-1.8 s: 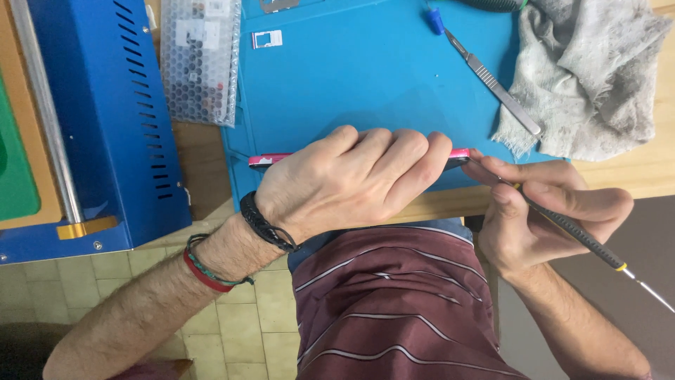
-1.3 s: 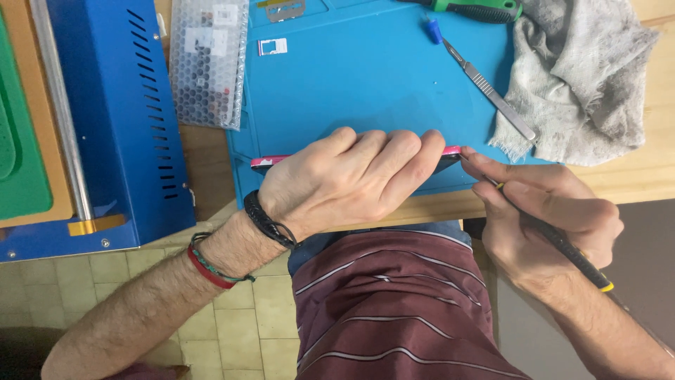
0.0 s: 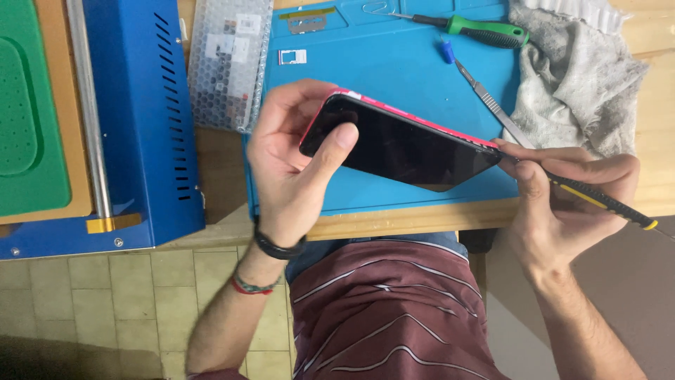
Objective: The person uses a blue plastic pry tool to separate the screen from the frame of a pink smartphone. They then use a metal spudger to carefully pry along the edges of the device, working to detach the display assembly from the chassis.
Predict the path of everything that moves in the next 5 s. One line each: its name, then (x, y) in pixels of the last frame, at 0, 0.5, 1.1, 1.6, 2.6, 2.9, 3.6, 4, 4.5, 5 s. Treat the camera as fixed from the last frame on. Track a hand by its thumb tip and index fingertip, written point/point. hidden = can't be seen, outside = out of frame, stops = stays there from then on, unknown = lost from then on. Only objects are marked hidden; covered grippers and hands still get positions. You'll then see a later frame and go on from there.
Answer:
pink smartphone: (401, 140) (353, 133) (346, 142) (346, 148) (337, 145) (339, 149) (355, 160) (389, 170) (411, 166) (406, 167)
black and yellow metal spudger: (598, 197) (492, 249) (508, 248) (518, 247) (480, 231) (492, 234) (516, 264) (548, 297) (559, 281) (553, 290)
left hand: (352, 127)/(332, 92) (356, 106)/(261, 74) (386, 141)/(276, 99) (365, 133)/(287, 109) (300, 119)/(288, 96) (309, 127)/(296, 99) (368, 156)/(346, 117) (463, 176)/(396, 135) (459, 153)/(416, 141) (474, 159)/(412, 142)
right hand: (523, 156)/(564, 168) (449, 200)/(478, 217) (446, 210)/(475, 208) (455, 206)/(487, 223) (411, 175)/(443, 200) (420, 181)/(459, 198) (455, 184)/(568, 240) (483, 212)/(562, 241) (499, 223)/(570, 235) (503, 205)/(565, 249)

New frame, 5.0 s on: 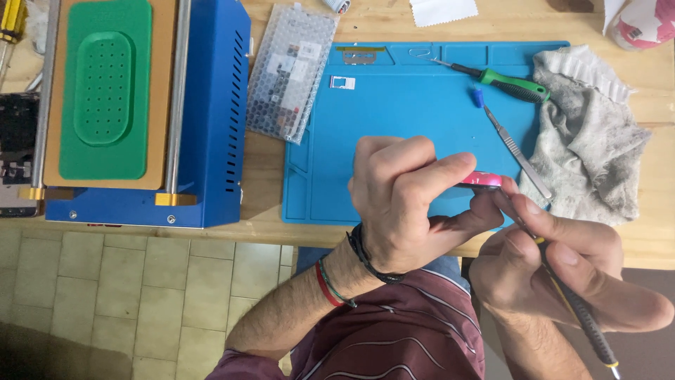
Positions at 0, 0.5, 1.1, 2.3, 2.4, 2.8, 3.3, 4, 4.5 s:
pink smartphone: (451, 184) (453, 175) (457, 182) (470, 186) (471, 186) (480, 185) (479, 186) (480, 196) (477, 183)
black and yellow metal spudger: (575, 301) (564, 295) (621, 284) (662, 251) (661, 258) (661, 290) (672, 276) (629, 307) (645, 310)
left hand: (509, 185)/(463, 162) (512, 184)/(464, 155) (491, 175)/(467, 150) (487, 181)/(486, 154) (488, 180)/(484, 154) (506, 181)/(498, 155) (498, 176)/(492, 158) (517, 212)/(505, 178) (502, 197)/(472, 168)
right hand: (532, 226)/(587, 266) (512, 219)/(574, 253) (555, 222)/(599, 236) (581, 207)/(556, 200) (575, 206)/(554, 187) (573, 208)/(549, 182) (575, 192)/(567, 233) (549, 236)/(545, 184) (578, 215)/(558, 229)

